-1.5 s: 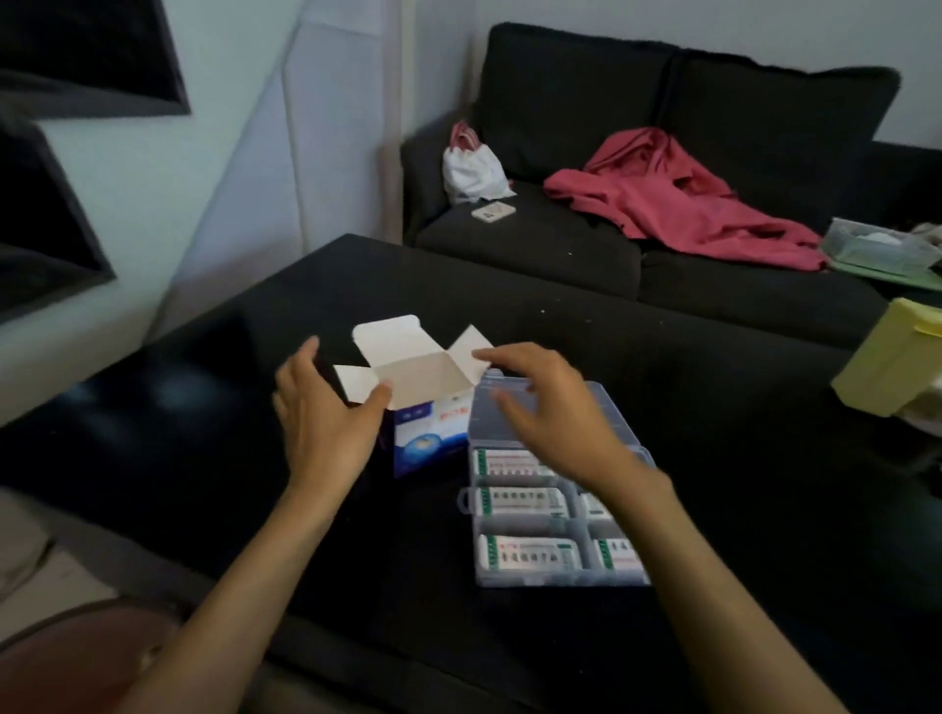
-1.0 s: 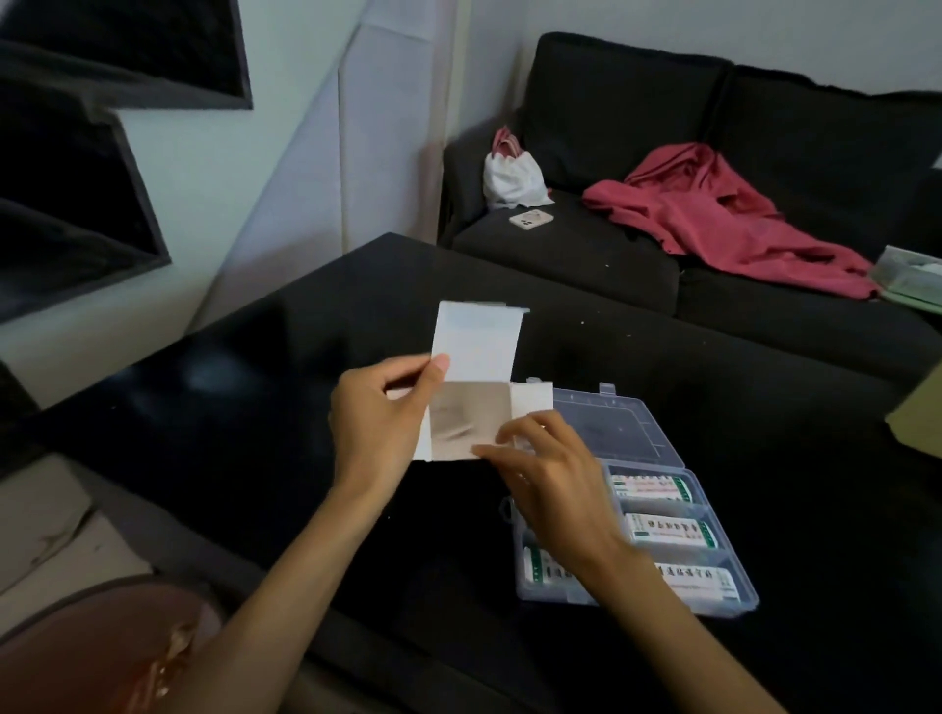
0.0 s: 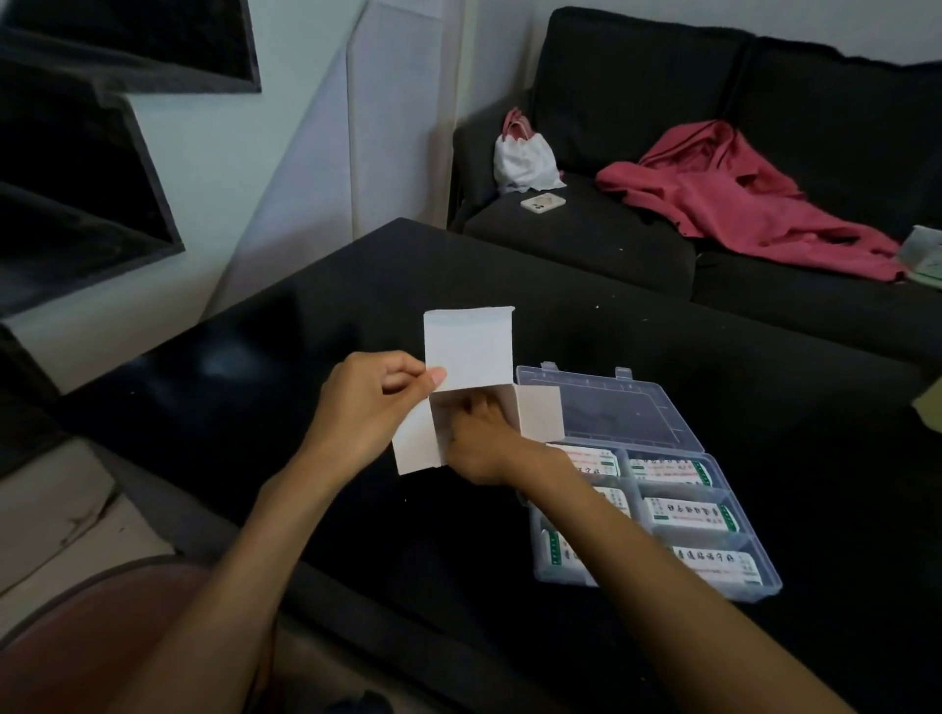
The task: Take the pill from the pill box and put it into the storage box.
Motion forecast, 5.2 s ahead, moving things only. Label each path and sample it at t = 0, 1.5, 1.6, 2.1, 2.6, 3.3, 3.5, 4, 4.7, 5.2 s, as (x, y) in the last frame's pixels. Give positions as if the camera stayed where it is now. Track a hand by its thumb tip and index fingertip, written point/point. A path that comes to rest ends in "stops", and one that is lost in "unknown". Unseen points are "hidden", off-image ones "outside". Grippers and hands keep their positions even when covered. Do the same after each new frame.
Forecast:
blue and white cardboard box: (474, 405) (469, 410) (469, 402) (454, 387) (457, 377) stops
white and green packet: hidden hidden hidden (505, 367) (572, 413) (586, 432) (586, 455) (585, 464) (599, 459) (599, 459)
white and green packet: hidden (489, 394) (485, 385) (530, 356) (594, 387) (639, 404) (634, 424) (597, 451) (671, 403) (708, 454)
left hand: (443, 371)/(439, 380) (432, 345)/(422, 346) (443, 364)/(424, 344) (413, 363)/(378, 338) (534, 393)/(540, 386) (559, 420)/(558, 409) (554, 436)/(553, 422) (555, 445)/(557, 423) (633, 433)/(633, 420) (658, 439)/(658, 435)
right hand: (442, 444)/(446, 398) (478, 406)/(466, 392) (479, 400)/(467, 382) (512, 368)/(506, 353) (586, 404)/(572, 390) (646, 398)/(616, 397) (631, 428)/(622, 398) (593, 450)/(590, 447) (647, 418)/(648, 393) (724, 452)/(724, 427)

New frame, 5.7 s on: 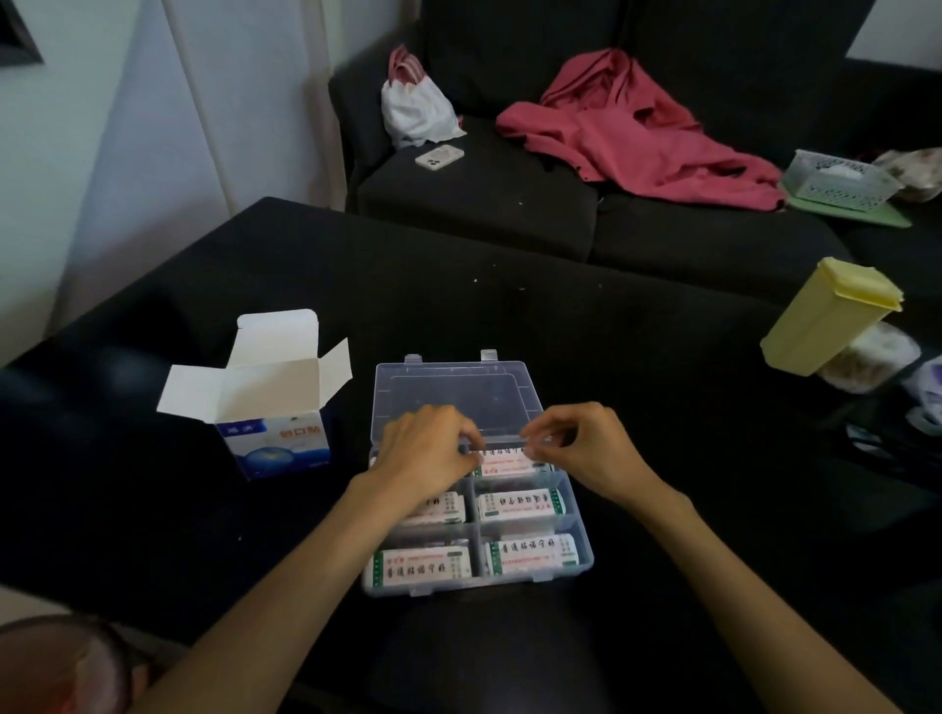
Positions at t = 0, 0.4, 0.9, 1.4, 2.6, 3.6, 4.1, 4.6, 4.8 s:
blue and white cardboard box: (272, 408) (272, 408) (272, 408) (265, 390) (297, 398) (294, 387) stops
white and green packet: hidden hidden hidden (247, 402) hidden (347, 383) (461, 395) (516, 450) (511, 460)
left hand: (487, 449)/(487, 436) (490, 456)/(489, 440) (203, 360)/(179, 321) (202, 419)/(193, 397) (271, 388)/(277, 392) (262, 352)/(233, 345) (446, 393)/(452, 369) (493, 444)/(499, 429) (485, 444)/(494, 430)
right hand: (524, 452)/(518, 436) (533, 454)/(531, 436) (335, 393)/(322, 364) (307, 449)/(305, 429) (283, 446)/(295, 397) (359, 368)/(350, 360) (488, 387)/(468, 365) (538, 444)/(535, 431) (531, 453)/(526, 443)

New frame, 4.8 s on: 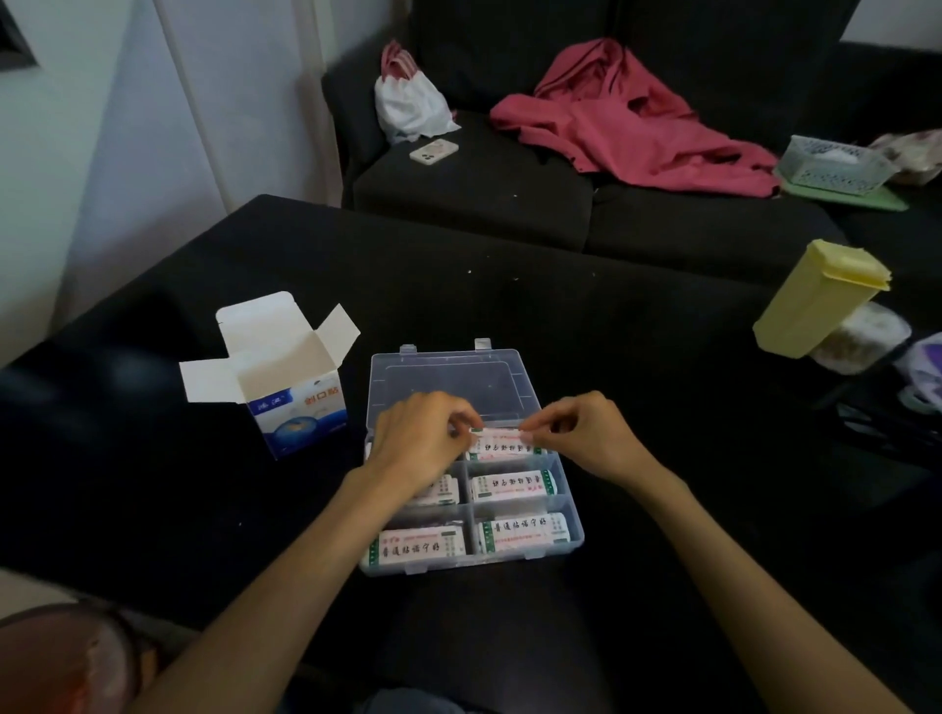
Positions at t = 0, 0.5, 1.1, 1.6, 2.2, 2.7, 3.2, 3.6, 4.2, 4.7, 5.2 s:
left hand: (478, 429)/(487, 415) (484, 439)/(484, 418) (486, 434)/(482, 421) (420, 394)/(427, 404) (513, 427)/(499, 427) (502, 439)/(496, 427) (484, 433)/(484, 426) (483, 421)/(482, 419) (398, 440)/(406, 429) (399, 447)/(405, 436) (400, 451)/(399, 443)
right hand: (523, 437)/(519, 427) (531, 428)/(528, 422) (522, 434)/(527, 432) (554, 408)/(546, 417) (542, 432)/(538, 419) (545, 443)/(543, 444) (519, 435)/(548, 421) (514, 441)/(520, 428) (451, 436)/(459, 433) (439, 429)/(451, 409) (426, 453)/(438, 438)

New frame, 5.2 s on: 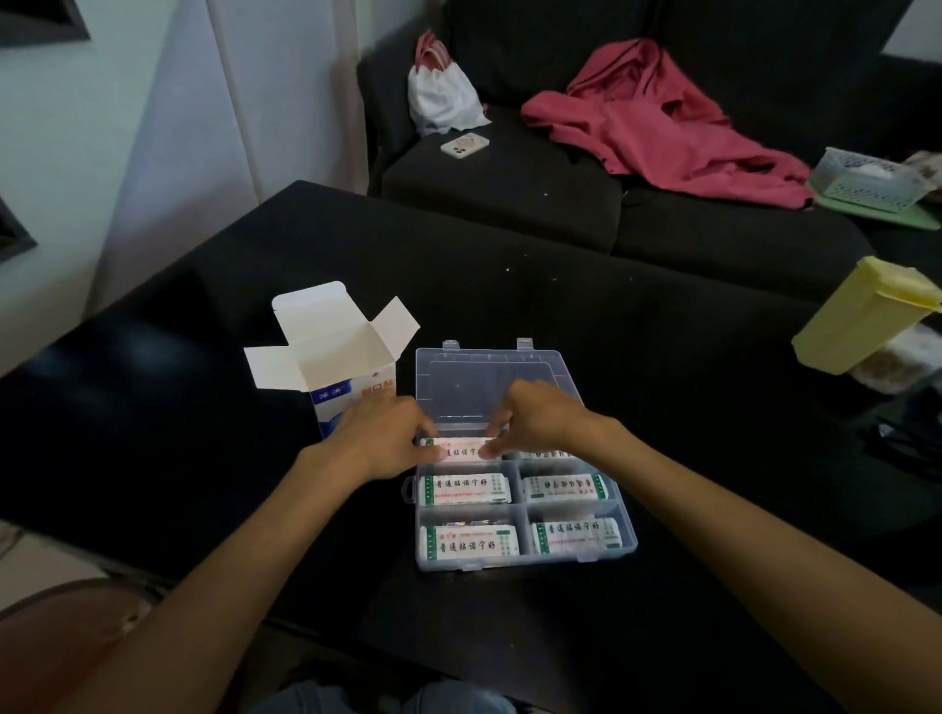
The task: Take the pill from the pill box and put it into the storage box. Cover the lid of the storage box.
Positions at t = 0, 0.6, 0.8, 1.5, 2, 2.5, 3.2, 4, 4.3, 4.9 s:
clear plastic storage box with lid: (511, 462) (511, 462) (511, 462) (511, 462) (511, 462) (509, 460) (520, 451) (536, 493) (531, 494) (526, 490)
left hand: (452, 447)/(448, 438) (458, 486)/(462, 465) (454, 483)/(456, 471) (455, 482)/(459, 483) (428, 427)/(425, 435) (408, 411)/(420, 414) (449, 401)/(447, 382) (483, 440)/(501, 437) (486, 556)/(517, 494) (452, 567)/(493, 504)
right hand: (476, 450)/(486, 436) (519, 500)/(516, 508) (505, 492)/(493, 503) (493, 485)/(496, 471) (503, 449)/(505, 449) (577, 402)/(586, 378) (592, 403)/(588, 379) (620, 433)/(598, 449) (586, 580)/(568, 500) (600, 584)/(575, 503)

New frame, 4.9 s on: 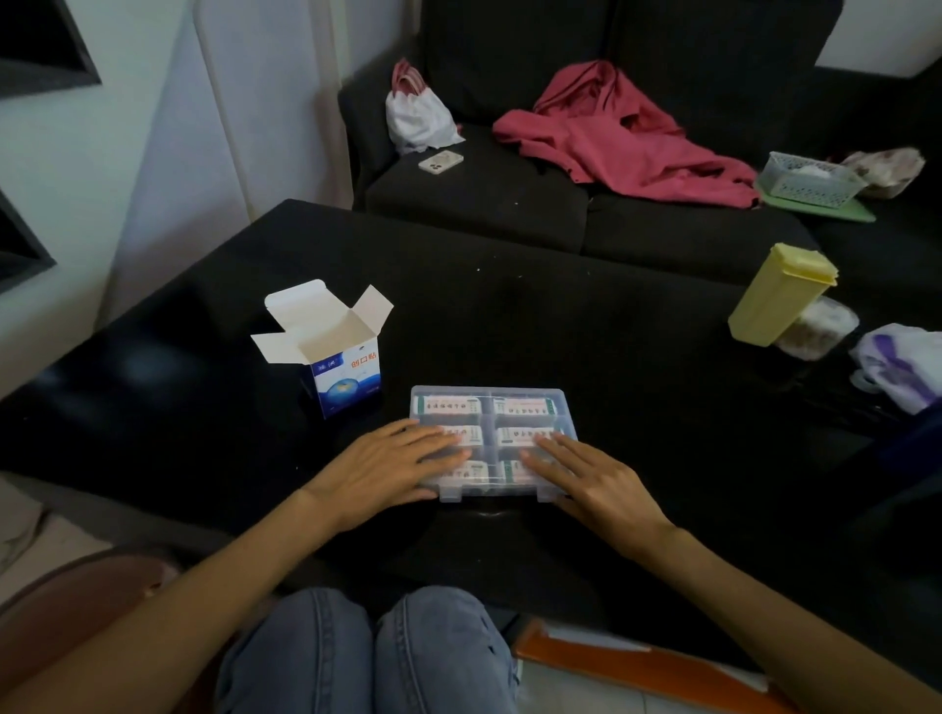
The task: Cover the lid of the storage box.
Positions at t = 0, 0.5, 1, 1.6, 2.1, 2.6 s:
clear plastic storage box with lid: (490, 443) (493, 431) (493, 428) (491, 425) (505, 384) (506, 369)
left hand: (428, 503)/(460, 451) (405, 495)/(448, 453) (450, 478)/(455, 433) (442, 493)/(457, 448) (474, 404)/(487, 372) (451, 375)/(444, 375)
right hand: (553, 515)/(530, 450) (555, 505)/(532, 444) (544, 485)/(526, 435) (543, 488)/(530, 446) (541, 435)/(533, 398) (512, 359)/(518, 363)

